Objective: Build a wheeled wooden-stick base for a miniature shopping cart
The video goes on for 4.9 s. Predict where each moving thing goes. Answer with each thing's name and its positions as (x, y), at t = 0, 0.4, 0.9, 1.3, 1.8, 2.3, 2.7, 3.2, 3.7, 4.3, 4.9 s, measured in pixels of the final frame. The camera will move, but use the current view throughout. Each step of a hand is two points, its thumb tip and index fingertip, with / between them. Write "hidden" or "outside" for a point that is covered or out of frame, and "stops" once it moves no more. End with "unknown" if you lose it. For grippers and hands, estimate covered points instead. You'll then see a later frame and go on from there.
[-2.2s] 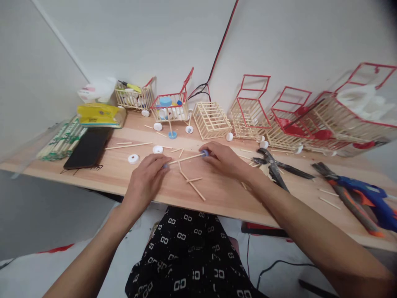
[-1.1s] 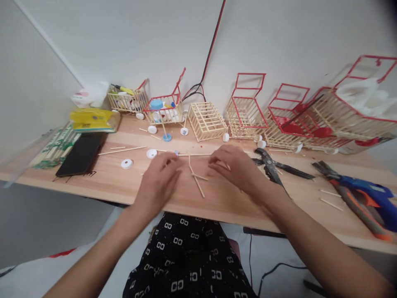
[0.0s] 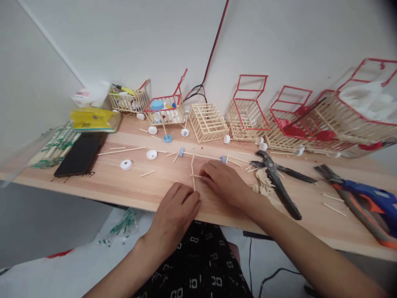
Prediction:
left hand: (198, 202)/(200, 203) (195, 189)/(191, 200) (187, 186)/(187, 198) (183, 187)/(184, 199) (182, 186)/(180, 197) (180, 186)/(178, 196) stops
right hand: (203, 176)/(203, 179) (204, 172)/(204, 174) (215, 160)/(211, 157) (215, 159)/(211, 159) (213, 158)/(206, 151) (203, 160)/(194, 152) (196, 170)/(201, 168) (199, 169)/(200, 173) (198, 173)/(199, 175) stops

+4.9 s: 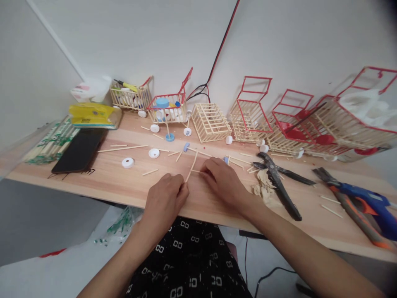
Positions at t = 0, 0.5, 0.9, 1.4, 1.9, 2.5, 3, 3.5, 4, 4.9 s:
right hand: (204, 172)/(204, 177) (203, 173)/(204, 178) (206, 169)/(206, 174) (203, 172)/(204, 177) (202, 172)/(204, 176) (201, 172)/(204, 177) (202, 172)/(204, 178) (212, 162)/(206, 165) (224, 155)/(219, 154) (222, 160)/(219, 155)

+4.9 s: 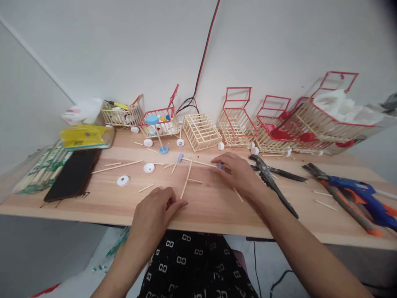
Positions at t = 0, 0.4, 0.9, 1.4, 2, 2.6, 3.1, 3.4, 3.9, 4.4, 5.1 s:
bent wooden stick: (238, 195) (238, 195) (239, 184) (253, 192) (235, 223) (256, 267) (226, 208) (206, 182) (207, 169) (207, 164) (206, 164)
left hand: (184, 200)/(173, 208) (170, 201)/(162, 210) (213, 217)/(214, 225) (224, 213)/(227, 204) (232, 217)/(226, 220) (238, 228)/(231, 218) (210, 212)/(224, 204) (197, 184)/(203, 181) (199, 177)/(206, 174) stops
right hand: (216, 168)/(213, 163) (242, 149)/(247, 154) (241, 192)/(247, 197) (250, 201)/(254, 209) (232, 225)/(235, 233) (236, 186)/(232, 187) (216, 168)/(216, 176) (227, 155)/(223, 157) (230, 155)/(227, 157) stops

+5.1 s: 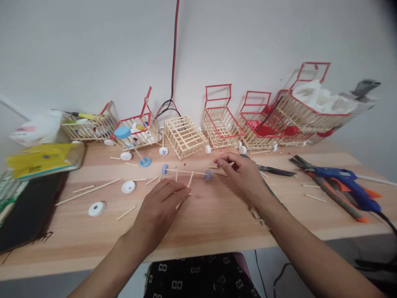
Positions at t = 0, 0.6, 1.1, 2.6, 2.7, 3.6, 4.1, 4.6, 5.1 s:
bent wooden stick: (189, 184) (189, 184) (182, 187) (156, 201) (154, 200) (177, 182) stops
blue hot glue gun: (342, 180) (342, 180) hidden outside (384, 150) (222, 167) stops
left hand: (184, 197)/(192, 193) (183, 196)/(193, 193) (178, 194)/(187, 188) (166, 190)/(174, 184) (166, 190)/(173, 184) (174, 192)/(181, 186) stops
right hand: (219, 161)/(216, 164) (256, 142)/(248, 144) (313, 168)/(315, 173) (395, 166)/(387, 173) unknown

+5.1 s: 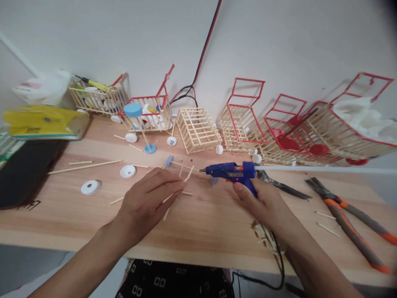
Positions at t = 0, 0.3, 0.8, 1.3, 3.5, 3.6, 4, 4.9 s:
bent wooden stick: (185, 181) (188, 182) (190, 184) (191, 184) (194, 185) (195, 185) (192, 186) (191, 186)
blue hot glue gun: (234, 172) (241, 171) (246, 172) (247, 172) hidden (373, 215) outside outside
left hand: (180, 190)/(191, 187) (183, 192)/(194, 191) (186, 193)/(196, 192) (188, 193)/(197, 193) (185, 195)/(195, 193) stops
right hand: (234, 184)/(239, 196) (242, 182)/(239, 193) stops

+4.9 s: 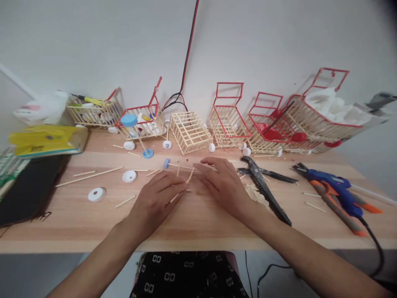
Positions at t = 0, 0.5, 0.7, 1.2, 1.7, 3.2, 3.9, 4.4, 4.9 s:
bent wooden stick: (187, 181) (188, 182) (188, 183) (190, 184) (189, 184) (186, 188) (188, 188) (190, 190) (190, 192)
left hand: (183, 191)/(192, 187) (183, 191)/(193, 188) (183, 192)/(193, 188) (184, 194)/(193, 191) (184, 194)/(192, 190) (182, 202)/(184, 199) (184, 204)/(173, 208) (177, 204)/(178, 195) (188, 192)/(182, 199)
right hand: (206, 176)/(196, 166) (205, 173)/(204, 172) (204, 172)/(204, 174) (204, 172)/(205, 175) (203, 174)/(204, 173) (190, 191)/(194, 190) (185, 205)/(183, 202) (189, 202)/(184, 201) (191, 204)/(185, 203)

